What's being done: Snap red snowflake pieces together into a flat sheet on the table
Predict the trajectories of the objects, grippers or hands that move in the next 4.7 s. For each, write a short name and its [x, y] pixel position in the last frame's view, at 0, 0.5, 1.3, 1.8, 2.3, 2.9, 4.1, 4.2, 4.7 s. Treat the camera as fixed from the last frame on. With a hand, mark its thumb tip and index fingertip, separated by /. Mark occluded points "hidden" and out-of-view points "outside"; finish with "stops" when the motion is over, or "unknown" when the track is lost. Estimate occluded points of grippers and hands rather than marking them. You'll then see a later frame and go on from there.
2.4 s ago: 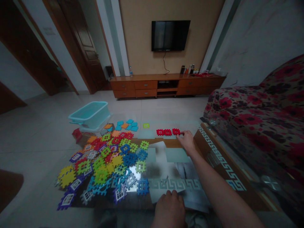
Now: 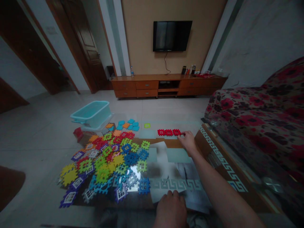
left hand: [183, 214]/[181, 205] [182, 212]/[181, 204] [183, 216]/[182, 204] [182, 212]/[182, 204] [182, 211]/[181, 204] [183, 215]/[182, 205] [137, 176]/[136, 169] [126, 170]/[125, 164] [82, 160]/[77, 158]
right hand: [179, 135]/[180, 135] [179, 135]/[180, 135] [179, 135]/[180, 135] [179, 135]/[180, 135] [179, 135]/[180, 135] [179, 135]/[180, 135] [174, 160]/[172, 158] [173, 172]/[170, 168] [171, 195]/[170, 187]

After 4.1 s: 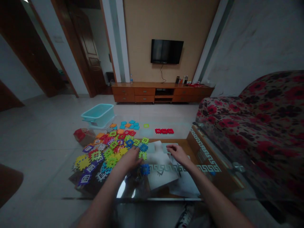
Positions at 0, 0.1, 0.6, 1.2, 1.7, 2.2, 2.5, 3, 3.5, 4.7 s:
red snowflake piece: [105, 139] [105, 139] [105, 139] [105, 139] [105, 139] [105, 139] [104, 141] [120, 143] [156, 159] [162, 158]
left hand: [141, 159]/[140, 155] [132, 155]/[131, 152] [95, 150]/[89, 149] [101, 149]/[96, 150] [105, 149]/[97, 150] [105, 145]/[100, 142] [109, 145]/[100, 142] [124, 142]/[121, 141] [157, 156]/[155, 155] [131, 143]/[130, 140]
right hand: [168, 148]/[166, 147] [167, 155]/[165, 154] [166, 171]/[165, 167] [166, 173]/[164, 169] [166, 173]/[165, 169] [166, 173]/[165, 169] [166, 174]/[165, 169] [166, 173]/[163, 168] [159, 163]/[157, 162] [165, 153]/[162, 156]

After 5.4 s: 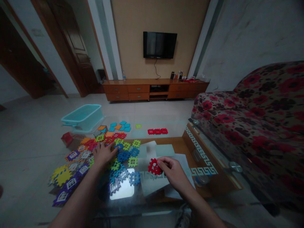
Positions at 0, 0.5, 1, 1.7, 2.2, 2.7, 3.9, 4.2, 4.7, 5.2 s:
red snowflake piece: [155, 167] [157, 166] [156, 168] [157, 168] [157, 168] [157, 168] [157, 162] [156, 162] [152, 167] [150, 170]
red snowflake piece: [110, 140] [110, 141] [121, 152] [144, 149] [145, 152] [142, 160] [141, 161] [146, 166] [148, 172] [147, 173]
left hand: [118, 147]/[114, 143] [120, 145]/[117, 137] [130, 149]/[130, 148] [146, 161]/[147, 152] [148, 162]/[149, 156] [141, 163]/[145, 162] [137, 160]/[140, 157] [141, 162]/[141, 162] [144, 170]/[145, 165] [146, 174]/[146, 162]
right hand: [157, 160]/[155, 165] [158, 159]/[157, 163] [156, 162]/[155, 164] [157, 162]/[156, 165] [158, 162]/[157, 164] [158, 162]/[157, 164] [155, 163]/[156, 157] [155, 163]/[159, 157] [153, 167]/[153, 160] [151, 170]/[149, 163]

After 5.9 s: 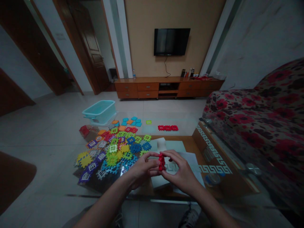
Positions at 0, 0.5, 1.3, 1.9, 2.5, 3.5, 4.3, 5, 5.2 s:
red snowflake piece: [162, 161] [162, 163] [162, 163] [161, 164] [159, 164] [157, 157] [157, 158] [167, 144] [173, 137]
red snowflake piece: [161, 162] [161, 163] [161, 163] [160, 164] [158, 164] [156, 157] [157, 158] [167, 145] [173, 137]
left hand: [161, 162]/[158, 155] [163, 165]/[159, 158] [161, 164]/[160, 158] [162, 168]/[159, 168] [160, 168]/[157, 166] [160, 159]/[157, 159] [161, 160]/[158, 160] [168, 180]/[166, 174] [178, 195]/[175, 181]
right hand: [163, 169]/[159, 155] [164, 171]/[159, 155] [165, 170]/[160, 156] [166, 170]/[161, 159] [163, 170]/[159, 156] [164, 163]/[163, 161] [165, 164]/[164, 163] [172, 149]/[171, 148] [177, 141]/[178, 140]

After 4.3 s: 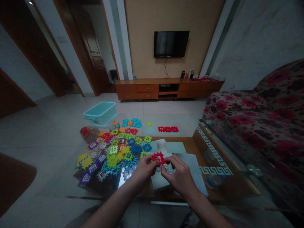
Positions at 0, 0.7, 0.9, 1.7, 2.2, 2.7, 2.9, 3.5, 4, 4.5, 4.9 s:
red snowflake piece: [158, 159] [167, 146] [173, 138] [183, 128] stops
red snowflake piece: [158, 160] [167, 147] [173, 139] [183, 128] stops
left hand: [162, 161]/[159, 161] [169, 181]/[167, 175] [179, 197]/[175, 183] [179, 186]/[179, 184] [179, 190]/[177, 184] [179, 196]/[178, 185] [179, 196]/[177, 184] [179, 196]/[177, 185] [178, 193]/[176, 185] stops
right hand: [166, 165]/[165, 164] [172, 151]/[172, 149] [178, 142]/[178, 141] [185, 131]/[187, 130] stops

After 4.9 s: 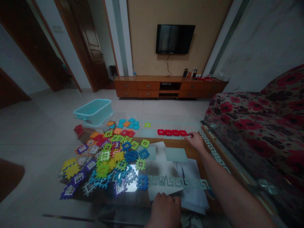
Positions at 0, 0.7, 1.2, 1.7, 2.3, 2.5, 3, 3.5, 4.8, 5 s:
left hand: [178, 218]/[176, 204] [179, 219]/[176, 204] [177, 217]/[175, 205] [167, 211]/[165, 196] [116, 161]/[117, 152] [109, 159]/[109, 149] [111, 146]/[108, 140] [109, 145]/[107, 140] [113, 146]/[114, 143] [112, 146]/[113, 144]
right hand: [186, 136]/[187, 136] [186, 136]/[187, 136] [186, 136]/[188, 135] [190, 140]/[191, 136] [168, 179]/[164, 173] [160, 191]/[156, 183] [163, 191]/[159, 184] [164, 191]/[160, 184] [167, 189]/[163, 183] [167, 189]/[163, 183]

